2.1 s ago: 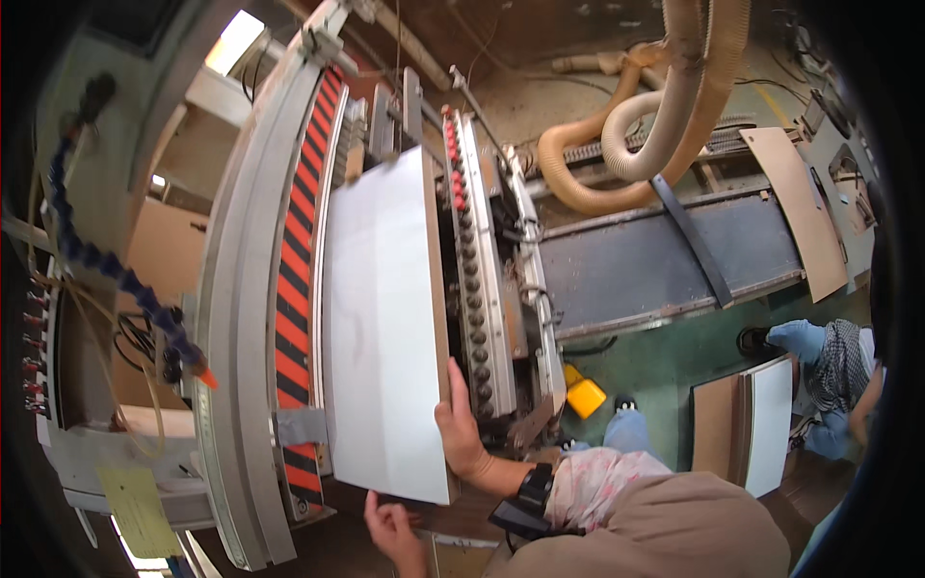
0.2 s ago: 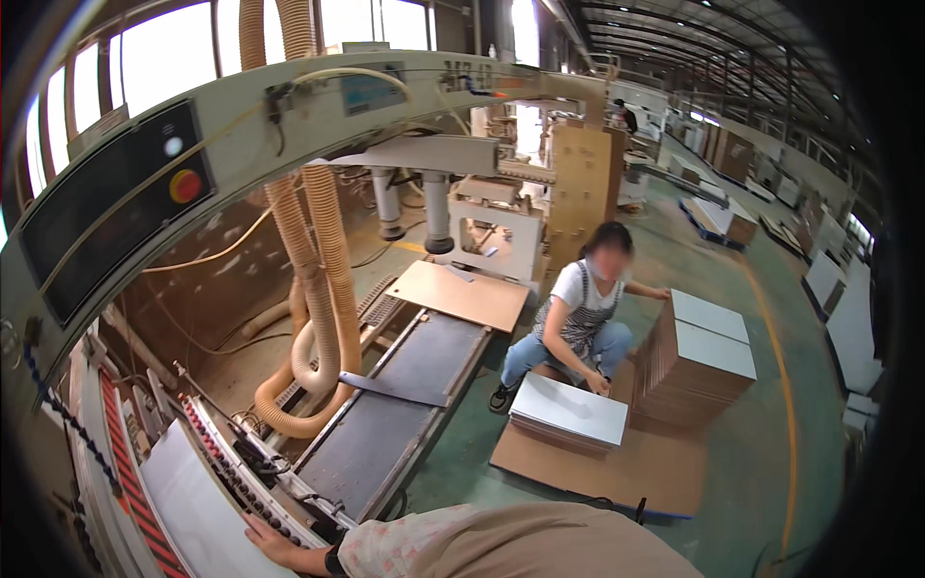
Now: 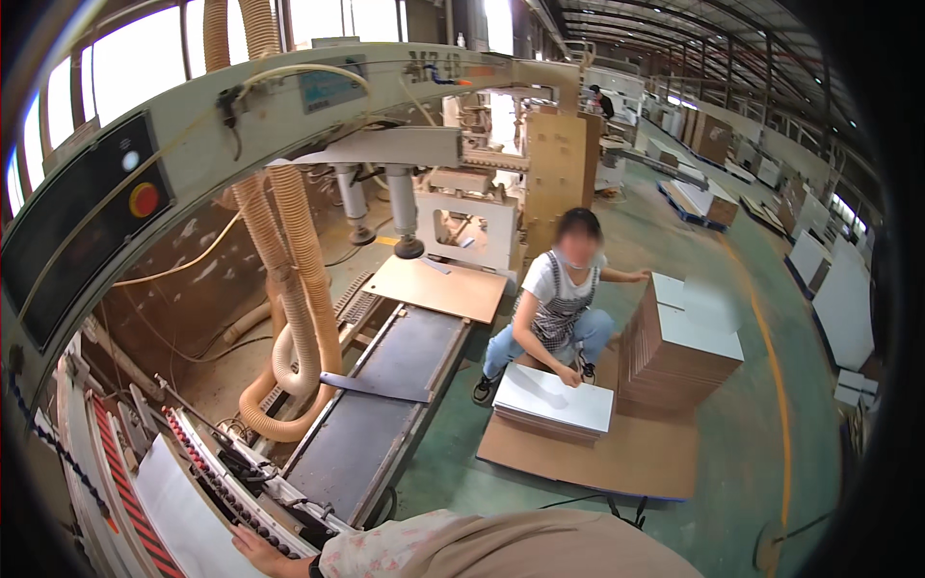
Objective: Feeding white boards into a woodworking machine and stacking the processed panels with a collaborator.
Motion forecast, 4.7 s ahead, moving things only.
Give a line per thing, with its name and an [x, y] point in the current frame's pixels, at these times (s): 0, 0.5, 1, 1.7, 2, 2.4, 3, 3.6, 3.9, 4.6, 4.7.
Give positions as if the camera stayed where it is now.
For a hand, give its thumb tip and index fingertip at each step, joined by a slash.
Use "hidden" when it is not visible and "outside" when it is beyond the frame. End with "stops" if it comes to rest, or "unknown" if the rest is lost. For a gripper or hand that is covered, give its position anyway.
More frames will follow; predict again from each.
white laminated board: hidden hidden hidden hidden hidden hidden [204, 526] [236, 481] [321, 424] [485, 371] [500, 370]
white laminated board: [188, 516] [214, 473] [214, 473] [194, 498] [195, 499] [195, 503] [176, 516] [165, 486] [175, 471] [195, 513] [198, 518]
left hand: outside outside [396, 544]/[397, 552] [245, 538]/[230, 554] [237, 541]/[228, 556] [233, 547]/[224, 561] [173, 547]/[166, 554] [204, 561]/[201, 566] [230, 547]/[219, 557] [247, 521]/[225, 513] [288, 515]/[273, 503]
right hand: [232, 539]/[233, 524] [218, 481]/[205, 486] [604, 266]/[628, 292] [302, 491]/[302, 504] [326, 507]/[323, 518] [317, 540]/[318, 551] [215, 533]/[227, 548] [270, 521]/[272, 527] [358, 469]/[352, 472] [511, 389]/[507, 388] [521, 387]/[518, 386]

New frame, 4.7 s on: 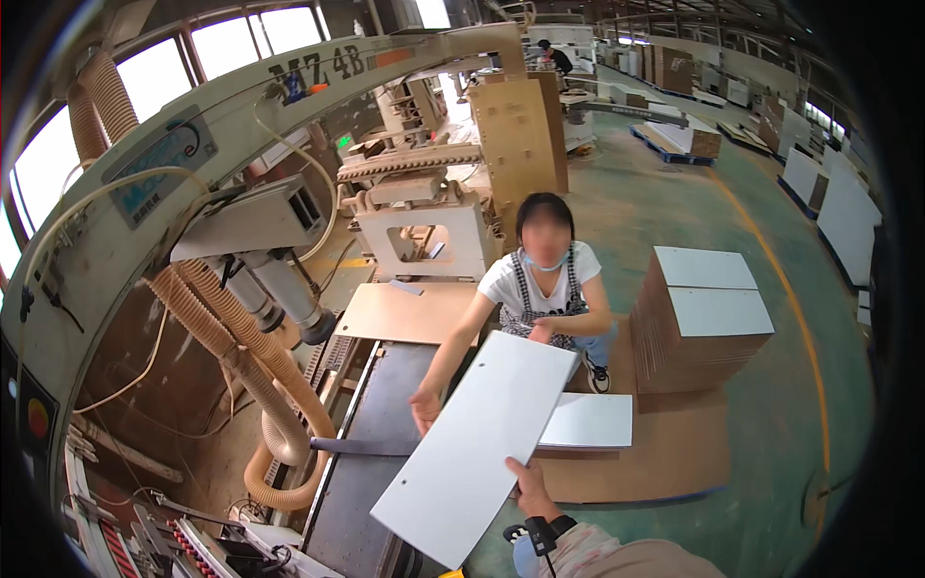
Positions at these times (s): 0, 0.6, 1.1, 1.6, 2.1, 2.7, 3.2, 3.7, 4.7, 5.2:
white laminated board: [478, 445] [591, 369] [591, 369] [591, 369] [591, 369] [591, 369] [591, 369] [591, 369] [591, 369] hidden
right hand: [507, 462]/[505, 457] [499, 442]/[490, 442] [395, 547]/[404, 550] unknown

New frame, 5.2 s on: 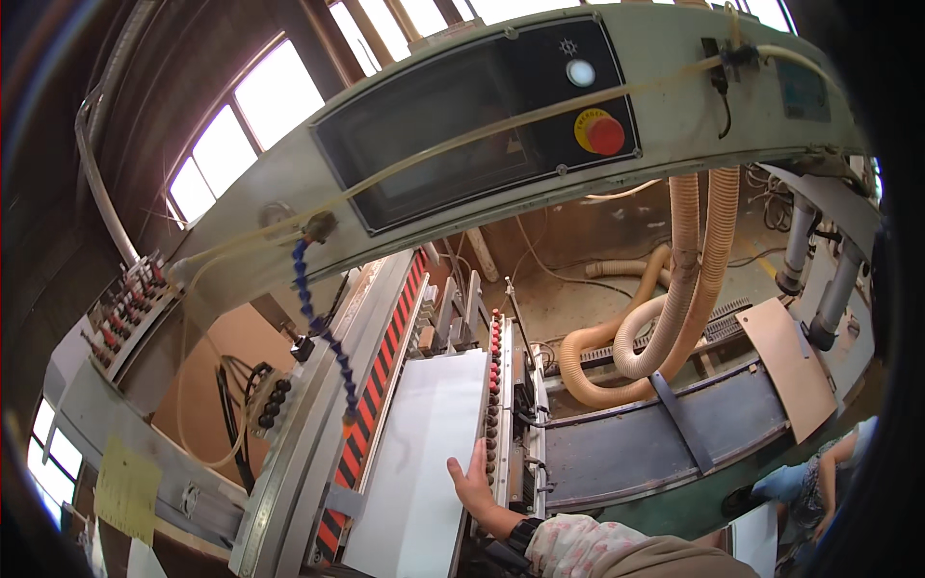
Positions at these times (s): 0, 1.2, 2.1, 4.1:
left hand: outside [373, 573]/[380, 572] [407, 562]/outside [446, 482]/[422, 477]
right hand: [450, 462]/[481, 441] [470, 372]/[480, 354] [457, 478]/[467, 451] [671, 496]/[660, 495]

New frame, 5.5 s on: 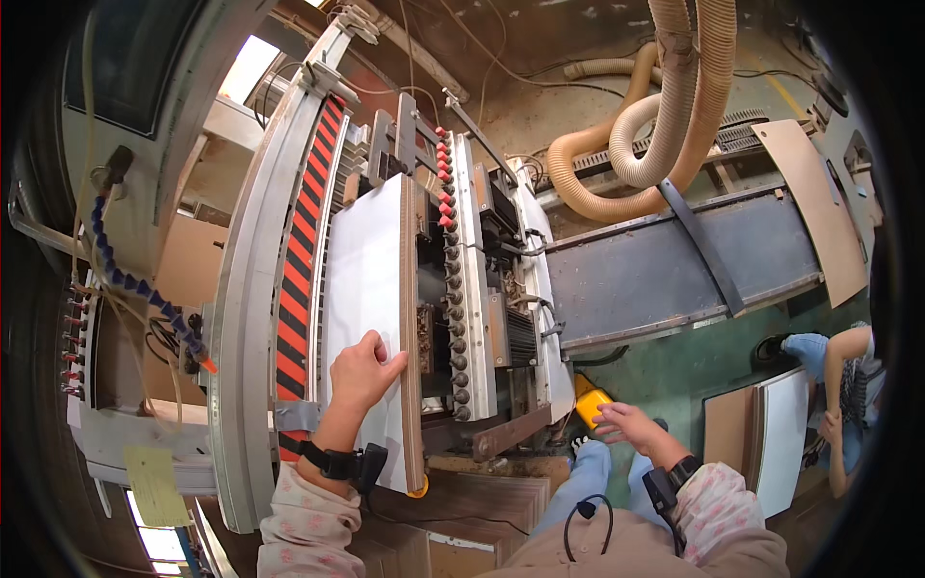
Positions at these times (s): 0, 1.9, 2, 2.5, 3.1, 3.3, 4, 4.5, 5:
white laminated board: hidden [771, 341] [783, 360] [802, 399] [850, 406] stops
white laminated board: [367, 325] hidden hidden hidden hidden [381, 342] stops
right hand: [605, 408]/[599, 409] [753, 410]/[746, 391] [772, 422]/[767, 406] [803, 453]/[803, 445] [836, 434]/[826, 411] [752, 374]/[734, 374] outside outside outside

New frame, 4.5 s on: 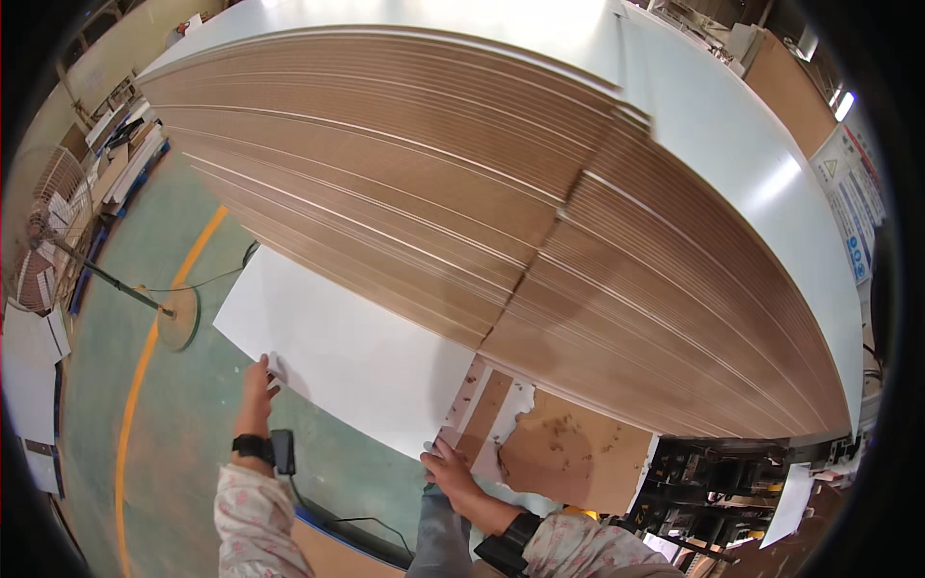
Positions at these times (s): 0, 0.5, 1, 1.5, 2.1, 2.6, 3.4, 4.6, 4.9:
white laminated board: [347, 351] [333, 356] [324, 378] [533, 442] [710, 539] [764, 508] [782, 476] [788, 482] [765, 500]
left hand: [261, 355]/[265, 359] [221, 321]/[213, 322] [200, 362]/[196, 371] [332, 399]/[340, 394] [657, 537]/[643, 522] [713, 553]/[716, 534] [758, 474]/[748, 470] [774, 495]/[775, 483] [756, 524]/[762, 523]
right hand: [422, 455]/[428, 442] [412, 465]/[421, 448] [426, 468]/[425, 453] [545, 516]/[540, 486] [722, 575]/[714, 565] [760, 542]/[755, 536] [790, 512]/[779, 523] [797, 530]/[791, 527] [757, 537]/[749, 535]

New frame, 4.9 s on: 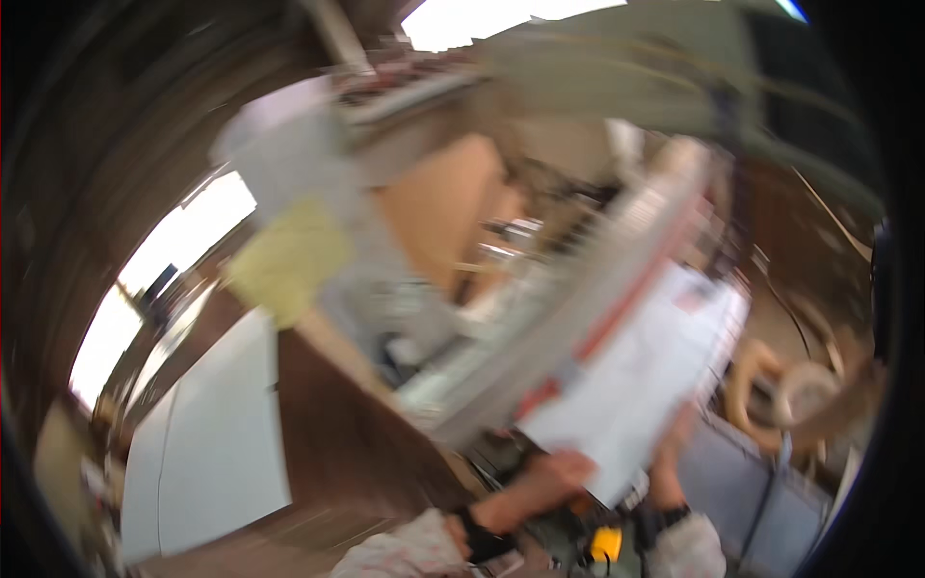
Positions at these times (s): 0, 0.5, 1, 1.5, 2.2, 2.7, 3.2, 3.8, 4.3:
white laminated board: [643, 376] [656, 350] [633, 356] [679, 296] [679, 296] [679, 296] [679, 296] [620, 336] [620, 314]
left hand: [578, 484]/[590, 470] [597, 472]/[594, 466] [580, 491]/[568, 469] [642, 410]/[617, 389] [636, 391]/[614, 369] [650, 396]/[621, 374] [651, 374]/[626, 354] [652, 361]/[632, 354] [647, 341]/[633, 343]
right hand: [683, 405]/[683, 402] [621, 341]/[622, 327] [666, 390]/[684, 385] [745, 568]/[734, 564] [744, 538]/[729, 533] [737, 518]/[722, 513] [707, 531]/[691, 527] [681, 417]/[664, 411] [654, 361]/[645, 363]

